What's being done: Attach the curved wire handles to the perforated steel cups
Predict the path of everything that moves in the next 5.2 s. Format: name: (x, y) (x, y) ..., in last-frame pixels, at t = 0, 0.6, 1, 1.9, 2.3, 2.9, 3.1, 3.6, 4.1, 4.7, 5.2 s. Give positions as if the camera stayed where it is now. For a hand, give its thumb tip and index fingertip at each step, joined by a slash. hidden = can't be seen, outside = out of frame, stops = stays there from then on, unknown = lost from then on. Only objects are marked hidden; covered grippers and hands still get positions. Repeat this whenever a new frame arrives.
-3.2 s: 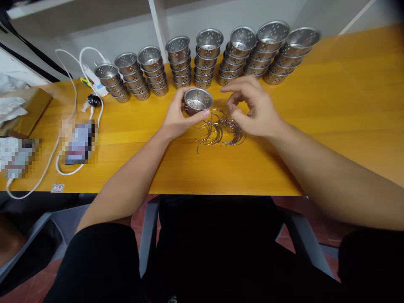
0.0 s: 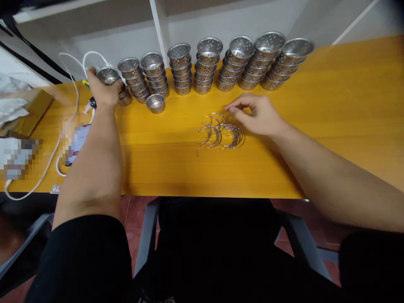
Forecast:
perforated steel cup: (108, 77) (104, 75) (132, 44) (201, 109) (199, 108) (197, 110) (196, 108) (199, 104) (199, 107) (191, 104) (193, 105)
curved wire handle: hidden hidden hidden (218, 125) (222, 119) (232, 103) (231, 100) (229, 98) (228, 100) (221, 106) (208, 88)
left hand: (128, 91)/(94, 70) (119, 82)/(92, 63) (155, 59)/(124, 37) (207, 124)/(198, 98) (207, 121)/(197, 100) (211, 122)/(198, 102) (210, 120)/(196, 98) (205, 113)/(197, 91) (208, 121)/(200, 94) (200, 118)/(189, 94) (205, 116)/(195, 92)
right hand: (224, 111)/(224, 114) (224, 111)/(225, 114) (224, 112)/(223, 114) (219, 126)/(216, 127) (222, 122)/(224, 122) (230, 104)/(230, 105) (230, 101)/(229, 104) (225, 103)/(229, 103) (223, 103)/(228, 106) (215, 112)/(219, 112) (194, 89)/(205, 90)

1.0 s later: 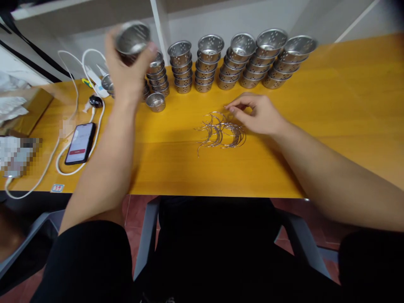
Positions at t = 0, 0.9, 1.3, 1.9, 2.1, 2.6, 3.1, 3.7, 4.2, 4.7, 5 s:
perforated steel cup: (133, 42) (201, 108) (200, 106) (197, 108) (197, 107) (200, 103) (200, 105) (191, 102) stops
curved wire handle: hidden (219, 124) (223, 118) (233, 102) (232, 99) (230, 97) (229, 99) (222, 105) (209, 86) (203, 94) (202, 96)
left hand: (155, 57)/(124, 35) (207, 124)/(199, 97) (208, 120)/(198, 98) (212, 121)/(198, 101) (211, 119)/(197, 97) (206, 112)/(198, 90) (209, 120)/(200, 93) (201, 117)/(190, 93) (206, 115)/(195, 91) (204, 118)/(197, 93) (203, 120)/(193, 94)
right hand: (224, 111)/(224, 113) (219, 125)/(216, 126) (222, 121)/(225, 121) (231, 103)/(231, 104) (231, 100)/(230, 103) (226, 102)/(230, 102) (224, 102)/(229, 105) (216, 111)/(220, 111) (195, 87)/(206, 89) (191, 97)/(201, 98) (191, 99)/(200, 103)

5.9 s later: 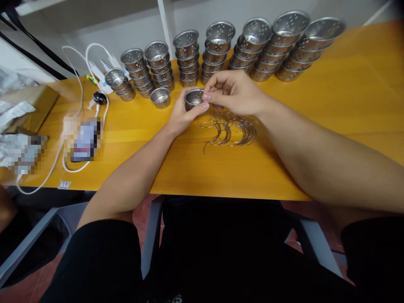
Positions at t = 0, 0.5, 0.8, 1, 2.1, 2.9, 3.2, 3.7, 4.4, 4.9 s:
perforated steel cup: (195, 98) (197, 100) (197, 99) (195, 97) (172, 83) (161, 87) (159, 88) stops
perforated steel cup: (116, 79) (116, 79) (116, 79) (116, 79) (116, 79) (116, 79) (116, 79) (113, 77) (109, 75) (190, 84)
left hand: (203, 108)/(200, 91) (209, 113)/(201, 90) (207, 112)/(199, 88) (205, 110)/(195, 86) (187, 91)/(168, 72) unknown
right hand: (190, 102)/(204, 96) (198, 107)/(209, 100) (197, 95)/(205, 92) (198, 94)/(204, 95) (204, 92)/(204, 84) (201, 98)/(205, 98) (201, 98)/(205, 97) (202, 98)/(205, 97) (203, 98)/(203, 97) (215, 106)/(208, 105)

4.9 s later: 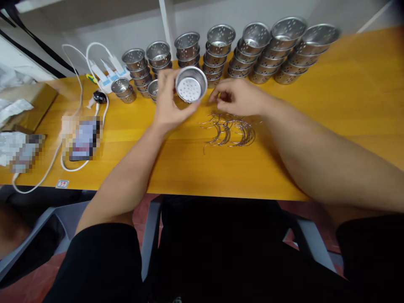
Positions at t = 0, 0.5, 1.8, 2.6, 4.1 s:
perforated steel cup: (191, 85) (198, 95) (190, 95) (189, 91) (197, 97)
curved wire handle: hidden (210, 117) (214, 87) (217, 83) (208, 87)
left hand: (196, 105)/(183, 71) (202, 113)/(194, 82) (201, 106)/(190, 81) (202, 103)/(189, 69) (204, 112)/(197, 82)
right hand: (215, 107)/(208, 106) (214, 118)/(210, 122) (206, 92)/(203, 82) (209, 87)/(210, 79) (194, 90)/(203, 92)

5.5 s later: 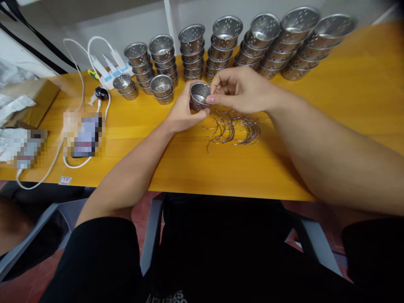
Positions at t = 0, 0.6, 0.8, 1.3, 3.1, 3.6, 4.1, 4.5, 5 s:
perforated steel cup: (200, 96) (197, 93) (197, 92) (196, 90) hidden (159, 78) stops
perforated steel cup: (124, 83) (124, 83) (124, 83) (124, 83) (124, 83) (124, 82) (119, 76) (110, 65) (208, 93)
curved wire handle: (206, 99) (209, 91) (206, 90) (200, 95) hidden hidden hidden hidden hidden
left hand: (205, 107)/(204, 84) (203, 103)/(198, 79) (204, 105)/(197, 78) (206, 104)/(198, 72) unknown
right hand: (202, 110)/(212, 97) (202, 96)/(207, 89) (201, 98)/(206, 96) (201, 106)/(199, 97) (208, 92)/(206, 90) (207, 93)/(205, 90) (208, 93)/(205, 92) (208, 96)/(206, 93) (210, 100)/(216, 102)

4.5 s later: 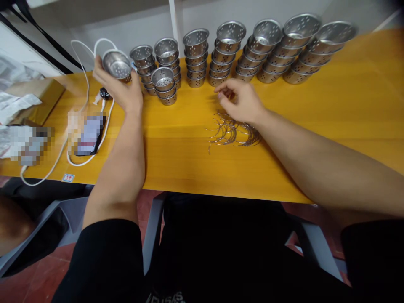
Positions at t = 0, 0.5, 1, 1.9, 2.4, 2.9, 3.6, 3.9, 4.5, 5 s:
perforated steel cup: (118, 66) (212, 95) (207, 96) (202, 96) (199, 93) (199, 93) (203, 97) (206, 98) (201, 101) (205, 101)
curved wire handle: hidden hidden hidden (229, 111) (232, 95) (227, 79) (213, 87) (214, 88) (210, 96) (209, 101)
left hand: (166, 71)/(144, 49) (221, 107)/(207, 58) (213, 108)/(203, 72) (211, 112)/(200, 86) (208, 107)/(194, 76) (208, 106)/(193, 79) (216, 106)/(204, 82) (217, 114)/(204, 84) (210, 106)/(205, 93) (212, 112)/(207, 91)
right hand: (210, 98)/(209, 95) (213, 102)/(218, 104) (239, 118)/(246, 110) (238, 110)/(232, 112) (238, 101)/(230, 100) (222, 85)/(229, 84) (203, 91)/(210, 95) (204, 93)/(209, 96) (200, 99)/(212, 98) (202, 100)/(217, 97)

